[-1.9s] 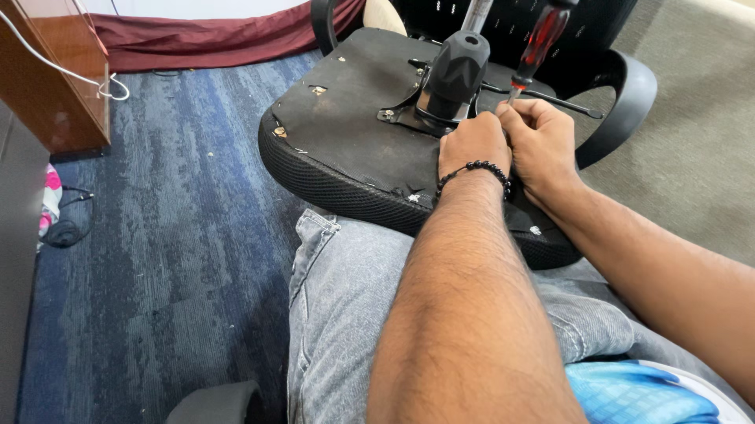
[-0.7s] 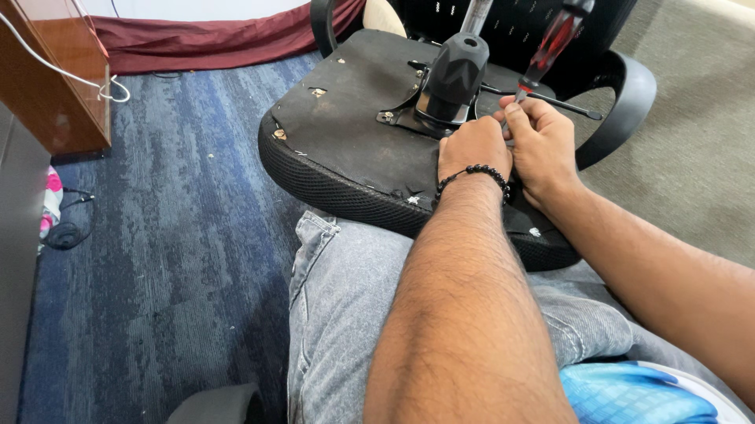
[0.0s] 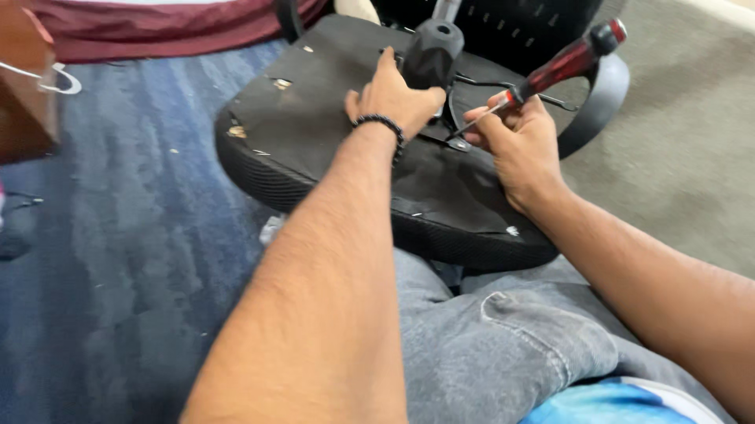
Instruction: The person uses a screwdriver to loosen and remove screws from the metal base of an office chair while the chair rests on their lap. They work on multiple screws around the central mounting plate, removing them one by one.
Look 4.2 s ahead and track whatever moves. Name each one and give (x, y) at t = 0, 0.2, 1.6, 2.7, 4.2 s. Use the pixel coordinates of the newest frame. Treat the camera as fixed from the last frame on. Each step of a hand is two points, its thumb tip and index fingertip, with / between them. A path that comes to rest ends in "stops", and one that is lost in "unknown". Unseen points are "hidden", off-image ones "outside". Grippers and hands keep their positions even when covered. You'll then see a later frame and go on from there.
red and black screwdriver: (531, 86) (537, 105) outside outside outside
black office chair seat with metal base: (383, 135) (377, 136) (422, 161) (402, 150) (402, 150)
left hand: (437, 96)/(384, 44) (455, 78)/(408, 40) (495, 32)/(475, 30) (496, 28)/(485, 31) (496, 0)/(474, 29)
right hand: (482, 116)/(496, 104) (488, 118)/(506, 105) (488, 6)/outside outside outside

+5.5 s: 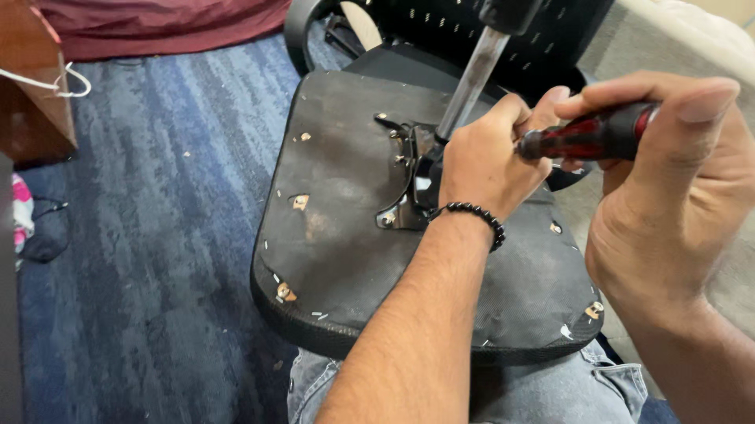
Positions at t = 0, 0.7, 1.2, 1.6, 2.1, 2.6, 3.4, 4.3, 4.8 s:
red and black screwdriver: (549, 144) (557, 124) (557, 129) (547, 111) (538, 100) (536, 95) (539, 96) (538, 118) (542, 115)
left hand: (561, 103)/(523, 142) (559, 130)/(531, 151) (537, 126)/(521, 143) (568, 120)/(526, 114) (571, 98)/(550, 122) (572, 104)/(523, 98) (577, 95)/(544, 118) (560, 117)/(551, 109) (553, 105)/(539, 113)
right hand: (685, 140)/(607, 145) (658, 81)/(632, 80) (632, 111)/(640, 90) (606, 95)/(611, 69) (598, 82)/(594, 63) (567, 77)/(573, 56) (569, 84)/(591, 76) (560, 115)/(569, 108) (585, 83)/(573, 115)

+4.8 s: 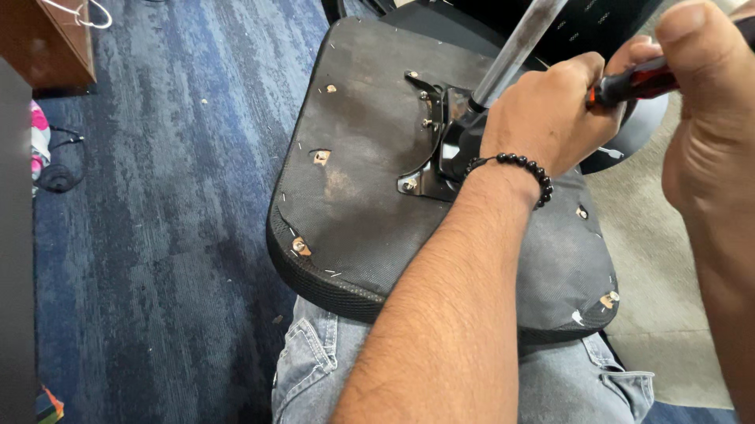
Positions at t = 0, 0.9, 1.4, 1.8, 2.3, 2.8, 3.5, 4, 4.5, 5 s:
red and black screwdriver: (616, 90) (617, 84) (628, 74) (624, 66) (625, 76) (624, 67) (618, 57) (622, 67) (609, 69) (600, 72)
left hand: (627, 80)/(604, 89) (622, 64)/(603, 103) (665, 90)/(608, 93) (666, 71)/(620, 108) (653, 78)/(611, 93) (645, 75)/(611, 93) (616, 68)/(616, 64) (614, 83)/(588, 72) (630, 74)/(590, 92) (619, 86)/(588, 95)
right hand: (684, 55)/(655, 91) (709, 40)/(674, 50) (724, 33)/(689, 33) (694, 62)/(651, 41) (661, 42)/(648, 54) (693, 59)/(668, 72) (687, 66)/(657, 76) (681, 53)/(650, 72) (638, 70)/(628, 78) (620, 82)/(614, 83)

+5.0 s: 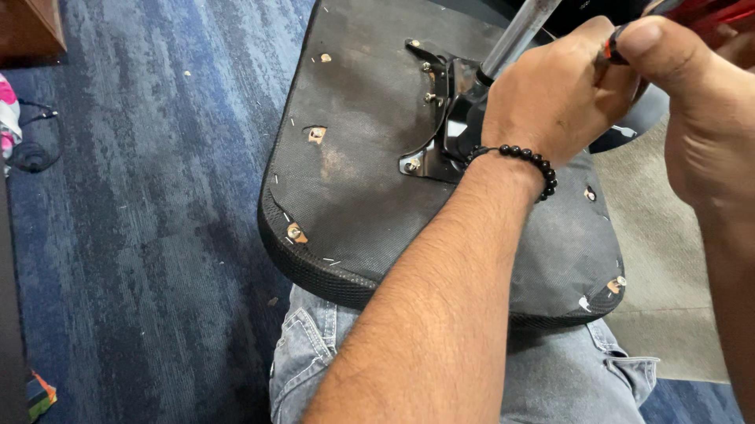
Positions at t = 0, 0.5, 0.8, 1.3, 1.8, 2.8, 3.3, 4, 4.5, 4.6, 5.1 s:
red and black screwdriver: (618, 45) (618, 51) (655, 34) (651, 20) (659, 35) (607, 52) (648, 58) (658, 109) (664, 40) (655, 30) (644, 23)
left hand: (637, 61)/(602, 71) (638, 57)/(614, 59) (637, 62)/(605, 61) (630, 52)/(601, 50) (600, 76)/(572, 75) (565, 92)/(544, 89) (575, 92)/(550, 87) (571, 101)/(543, 82) (571, 92)/(539, 69) (575, 89)/(537, 66) (617, 72)/(586, 55)
right hand: (643, 56)/(636, 57) (641, 50)/(644, 45) (683, 31)/(656, 47) (694, 53)/(663, 57) (687, 53)/(656, 32) (635, 61)/(627, 38) (670, 42)/(657, 65) (713, 72)/(663, 109) (699, 23)/(660, 52) (696, 29)/(654, 52) (629, 46)/(642, 20)

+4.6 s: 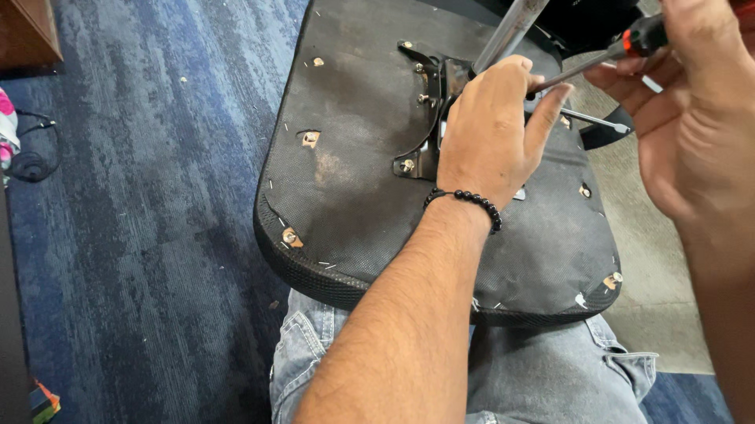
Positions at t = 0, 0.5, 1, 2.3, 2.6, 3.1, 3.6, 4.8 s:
red and black screwdriver: (645, 37) (634, 31) (633, 34) (657, 34) (652, 31) (650, 25) (645, 21) (656, 32)
left hand: (569, 93)/(532, 71) (610, 77)/(580, 60) (619, 57)/(593, 60) (676, 71)/(599, 75) (675, 62)/(601, 77) (670, 46)/(601, 67) (664, 43)/(602, 61) (662, 61)/(595, 82)
right hand: (684, 36)/(645, 58) (619, 53)/(632, 28) (740, 27)/(693, 18) (738, 50)/(683, 48) (730, 66)/(676, 61) (743, 71)/(689, 59) (745, 68)/(693, 57) (750, 71)/(695, 65)

